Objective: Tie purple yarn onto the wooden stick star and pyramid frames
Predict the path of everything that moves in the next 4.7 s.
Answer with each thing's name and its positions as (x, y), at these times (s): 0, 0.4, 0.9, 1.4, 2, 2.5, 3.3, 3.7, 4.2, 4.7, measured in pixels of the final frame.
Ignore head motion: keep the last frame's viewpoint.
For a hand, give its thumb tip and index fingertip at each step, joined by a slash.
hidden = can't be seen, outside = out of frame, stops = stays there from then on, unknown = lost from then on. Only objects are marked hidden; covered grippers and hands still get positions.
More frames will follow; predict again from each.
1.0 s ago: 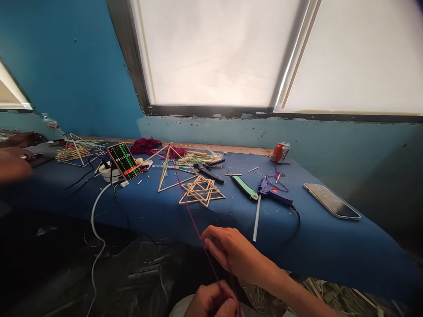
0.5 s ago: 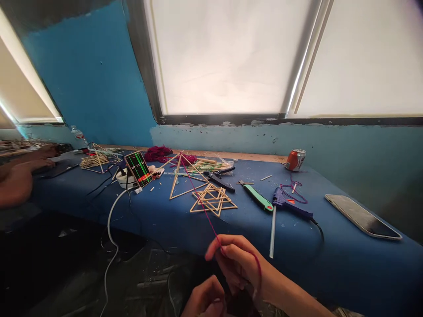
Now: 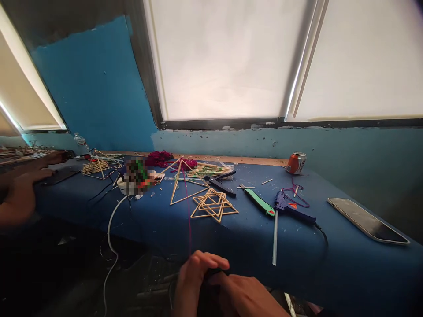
purple yarn strand: (190, 242) (218, 234) (189, 251) (179, 263) (181, 225) (182, 238) (183, 231) (174, 221) (159, 242) (163, 255)
green and black utility knife: (260, 202) (260, 202) (260, 202) (252, 192) (249, 202) (227, 237) (202, 230) (183, 206) (186, 202) (188, 248)
left hand: (193, 257)/(212, 273) (242, 291)/(244, 271) (190, 246)/(184, 269) (174, 258)/(172, 277) (179, 243)/(174, 240) (184, 251)/(182, 253) (184, 234)/(186, 247) (179, 232)/(176, 252) (154, 252)/(168, 262) (156, 276)/(157, 274)
right hand: (220, 294)/(211, 291) (227, 238)/(225, 248) (256, 249)/(256, 257) (250, 198)/(255, 195) (248, 196)/(245, 207) (221, 238)/(218, 240) (195, 230)/(197, 240) (179, 206)/(173, 215) (182, 205)/(177, 216) (183, 251)/(190, 256)

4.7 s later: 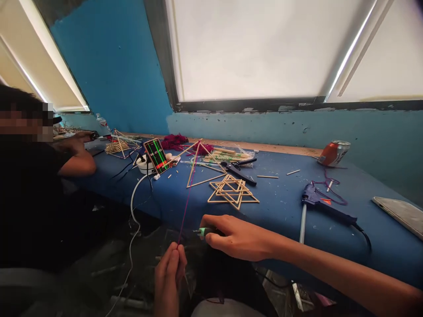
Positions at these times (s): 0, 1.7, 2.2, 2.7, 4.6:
green and black utility knife: (210, 233) (207, 222) (230, 225) (268, 192) hidden
right hand: (204, 235)/(210, 241) (196, 222)/(196, 221) (200, 202)/(200, 213) (242, 179)/(249, 180) (181, 140)/(185, 142)

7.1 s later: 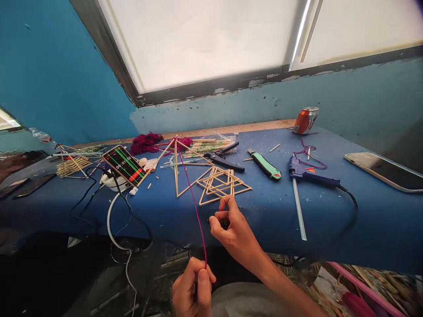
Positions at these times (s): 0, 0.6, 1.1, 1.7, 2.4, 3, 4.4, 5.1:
purple yarn strand: (204, 251) (204, 257) (205, 257) (203, 255) (194, 236) (219, 255) (264, 211) (213, 279)
black lighter: (221, 222) (216, 226) (216, 227) (252, 220) (252, 241) (251, 266) (398, 171) (241, 294)
left hand: (200, 264)/(211, 285) (204, 267)/(215, 278) (206, 270)/(217, 278) (193, 267)/(206, 280) (188, 245)/(191, 255) (216, 266)/(222, 274) unknown
right hand: (209, 218)/(220, 214) (208, 224)/(219, 219) (208, 224)/(219, 220) (266, 213)/(254, 216) unknown

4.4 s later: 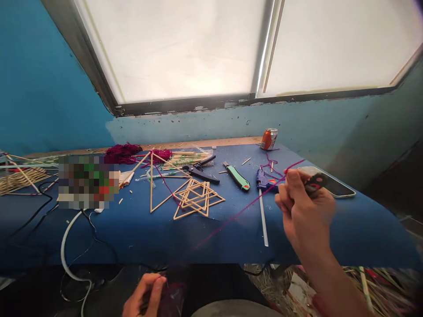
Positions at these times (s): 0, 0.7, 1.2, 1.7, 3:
purple yarn strand: (228, 222) (175, 293) (219, 288) (230, 167) (222, 152)
black lighter: (313, 184) (201, 304) (233, 258) (236, 123) (234, 151)
right hand: (281, 174)/(281, 182) outside/(166, 314) (208, 299)/(202, 288) (220, 135)/(226, 141) (230, 157)/(232, 156)

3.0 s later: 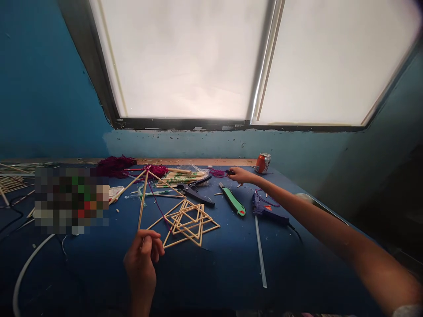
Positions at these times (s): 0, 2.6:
black lighter: (231, 173) (238, 189)
right hand: (227, 179)/(228, 178) (314, 214)/(327, 199)

